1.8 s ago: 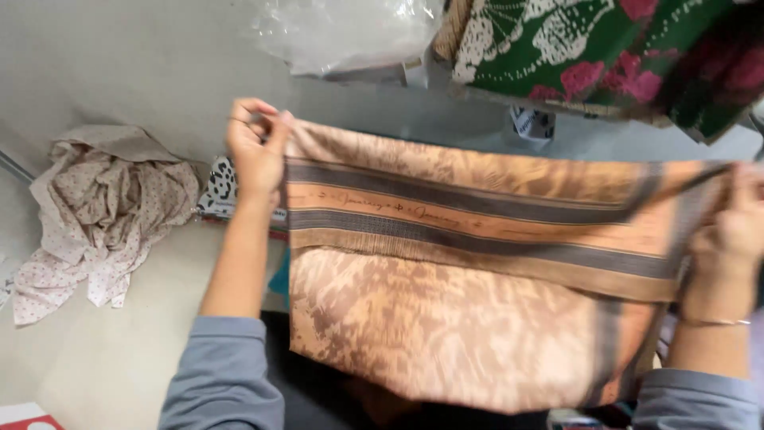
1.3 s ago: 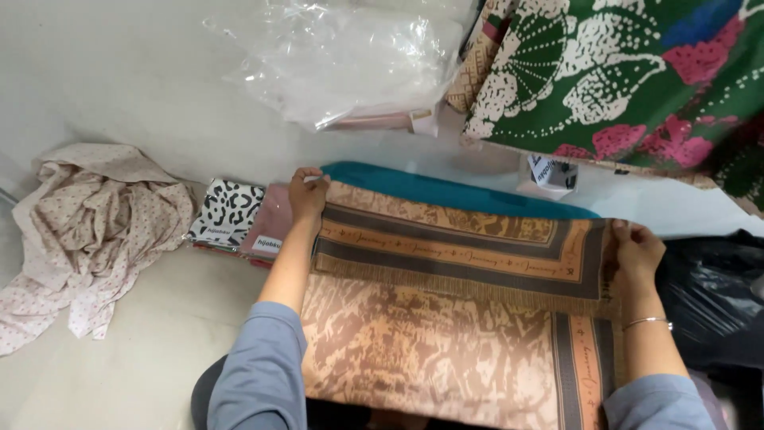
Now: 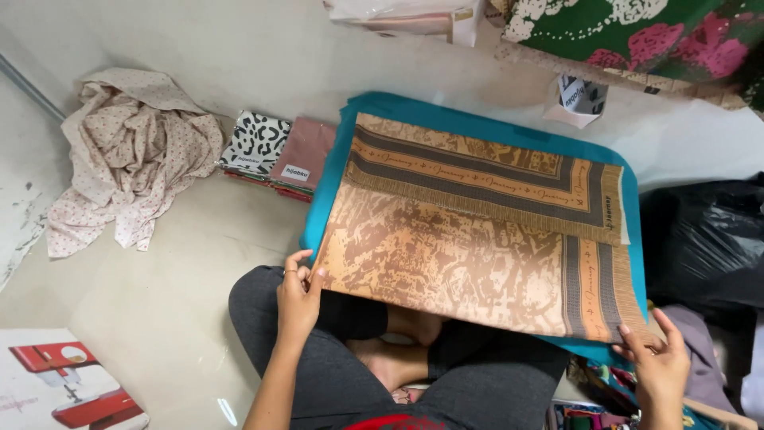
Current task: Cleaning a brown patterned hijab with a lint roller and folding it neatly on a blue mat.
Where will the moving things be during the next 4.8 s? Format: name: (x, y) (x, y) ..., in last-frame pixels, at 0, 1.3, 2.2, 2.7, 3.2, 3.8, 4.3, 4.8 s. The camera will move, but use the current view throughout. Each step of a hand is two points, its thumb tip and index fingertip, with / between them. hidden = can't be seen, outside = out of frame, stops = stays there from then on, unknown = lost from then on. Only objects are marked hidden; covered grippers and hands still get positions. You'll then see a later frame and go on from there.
white lint roller: hidden outside outside outside (691, 163) (528, 112) (384, 122) (400, 145)
left hand: (320, 272)/(311, 254) (342, 181)/(348, 170) (403, 165)/(395, 146) (415, 164)/(400, 136) (405, 172)/(386, 145) (381, 180)/(366, 158) stops
right hand: (629, 332)/(656, 314) (625, 233)/(618, 218) (459, 177)/(454, 153) (537, 184)/(549, 160) outside (542, 195)/(571, 157) (393, 159)/(398, 139) (408, 181)/(414, 160)

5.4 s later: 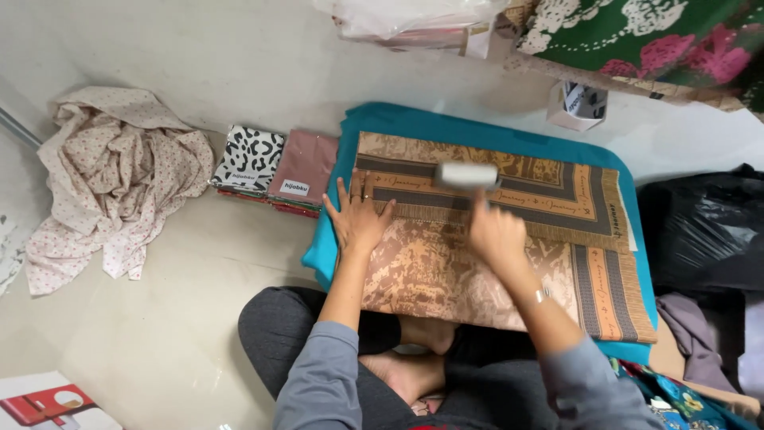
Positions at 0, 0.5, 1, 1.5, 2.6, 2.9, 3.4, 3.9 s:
white lint roller: (468, 178) (509, 215) (558, 177) (617, 176) (392, 261) (357, 249) (469, 272) (499, 292)
left hand: (392, 200)/(369, 174) (390, 202)/(368, 175) (390, 202)/(366, 174) (390, 201)/(365, 174) (339, 292)/(330, 285) (332, 294)/(317, 284) (419, 238)/(408, 208) (416, 242)/(404, 210)
right hand: (472, 215)/(476, 193) (511, 264)/(522, 232) (552, 215)/(562, 194) (607, 211)/(619, 191) (443, 295)/(422, 262) (404, 280)/(383, 253) (520, 328)/(506, 289) (527, 353)/(527, 314)

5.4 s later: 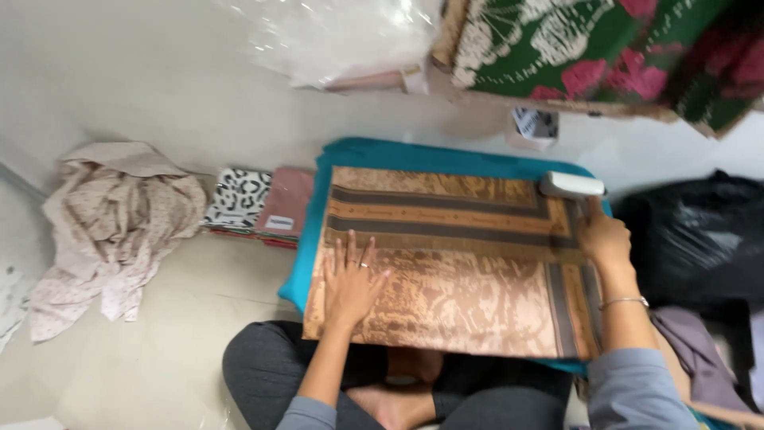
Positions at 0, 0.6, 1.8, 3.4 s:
white lint roller: (574, 188) (364, 213) (363, 210) (573, 179)
left hand: (389, 271)/(370, 239) (379, 265)/(346, 241) (377, 268)/(341, 239) (384, 265)/(351, 243)
right hand: (586, 222)/(591, 199) (392, 249)/(383, 221) (374, 234)/(377, 220) (564, 214)/(581, 198)

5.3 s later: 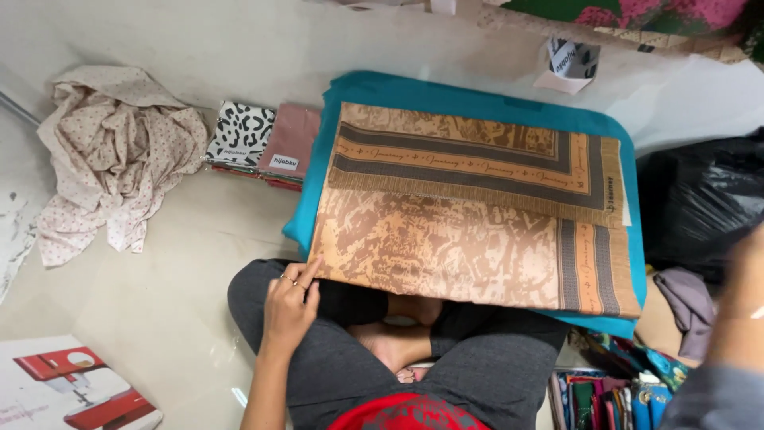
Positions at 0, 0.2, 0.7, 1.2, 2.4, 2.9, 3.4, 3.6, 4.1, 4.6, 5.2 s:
brown patterned hijab: (474, 209) (473, 207) (476, 185) (475, 165) (490, 164) (471, 225) (474, 218) stops
white lint roller: hidden hidden hidden outside outside outside outside outside outside (569, 170) (400, 191)
left hand: (315, 286)/(319, 256) (313, 260)/(318, 244) (312, 202)/(312, 200) (344, 105)/(338, 108) (312, 134)/(310, 123) (328, 157)/(329, 156) (402, 192)/(398, 190) (417, 205)/(418, 189) (396, 191)/(382, 158) (379, 193)/(366, 160) (366, 185)/(361, 161)
right hand: (761, 213)/(739, 205) (525, 288)/(535, 269) (646, 258)/(634, 245) (607, 147)/(614, 143) (712, 186)/(707, 179) (631, 204)/(630, 197) (525, 214)/(529, 195) (420, 239)/(423, 203) (687, 208)/(688, 203) outside (416, 248)/(417, 209)

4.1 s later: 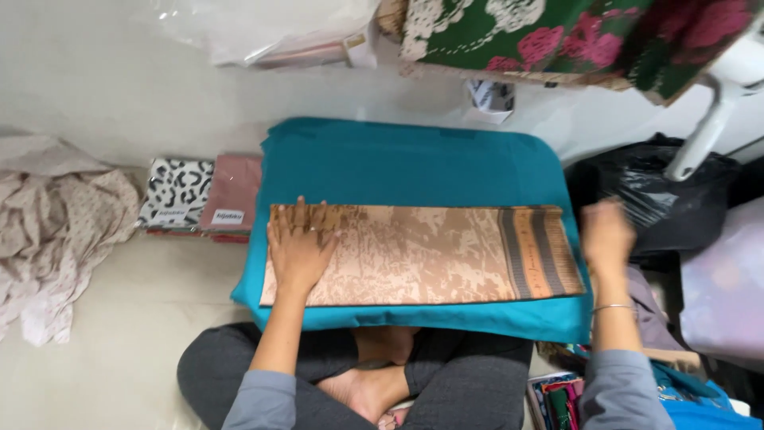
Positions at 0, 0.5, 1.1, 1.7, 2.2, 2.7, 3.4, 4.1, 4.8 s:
brown patterned hijab: (418, 254) (418, 254) (418, 254) (418, 254) (418, 254) (418, 254) (418, 254) (415, 257) (423, 201)
white lint roller: (734, 78) (540, 156) (343, 237) (360, 250) (398, 271) (456, 261) (532, 276) (526, 159) (526, 159)
left hand: (339, 235)/(320, 204) (322, 239)/(304, 208) (308, 233)/(300, 209) (316, 232)/(300, 207) (317, 236)/(295, 209) (315, 235)/(296, 209) (314, 236)/(292, 210) (290, 224)/(289, 202) (216, 190)/(222, 182)
right hand: (599, 212)/(599, 207) (713, 134)/(684, 153) (366, 289)/(362, 251) (373, 298)/(379, 260) (415, 319)/(426, 276) (460, 312)/(472, 278) (533, 325)/(553, 291) (534, 202)/(538, 174) (596, 197)/(588, 185)

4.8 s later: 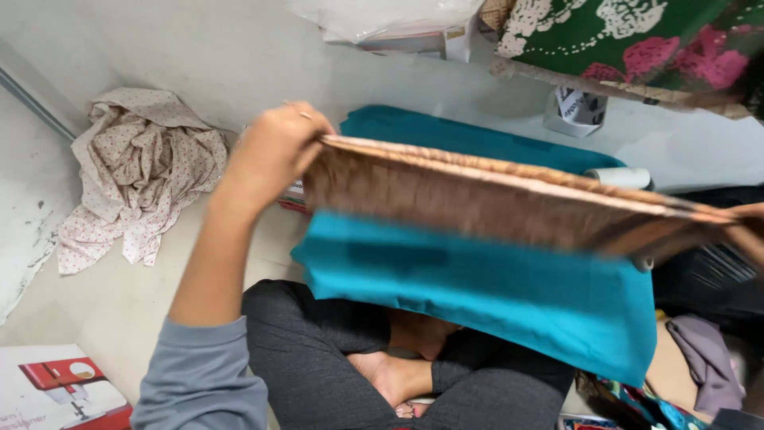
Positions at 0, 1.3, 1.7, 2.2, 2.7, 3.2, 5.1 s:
brown patterned hijab: (501, 201) (472, 248) stops
white lint roller: (621, 180) (410, 248) (383, 213) (479, 211) (574, 254) (595, 307) hidden
left hand: (319, 148)/(326, 142) (355, 221)/(349, 193) (352, 220)/(350, 192) (385, 237)/(364, 206) (387, 240)/(365, 204) (388, 238)/(366, 202) (337, 259)/(353, 250)
right hand: (694, 242)/(687, 227) (454, 287)/(435, 257) (396, 261)/(394, 228) (480, 251)/(487, 229) (566, 288)/(581, 277) (584, 358)/(604, 333) unknown

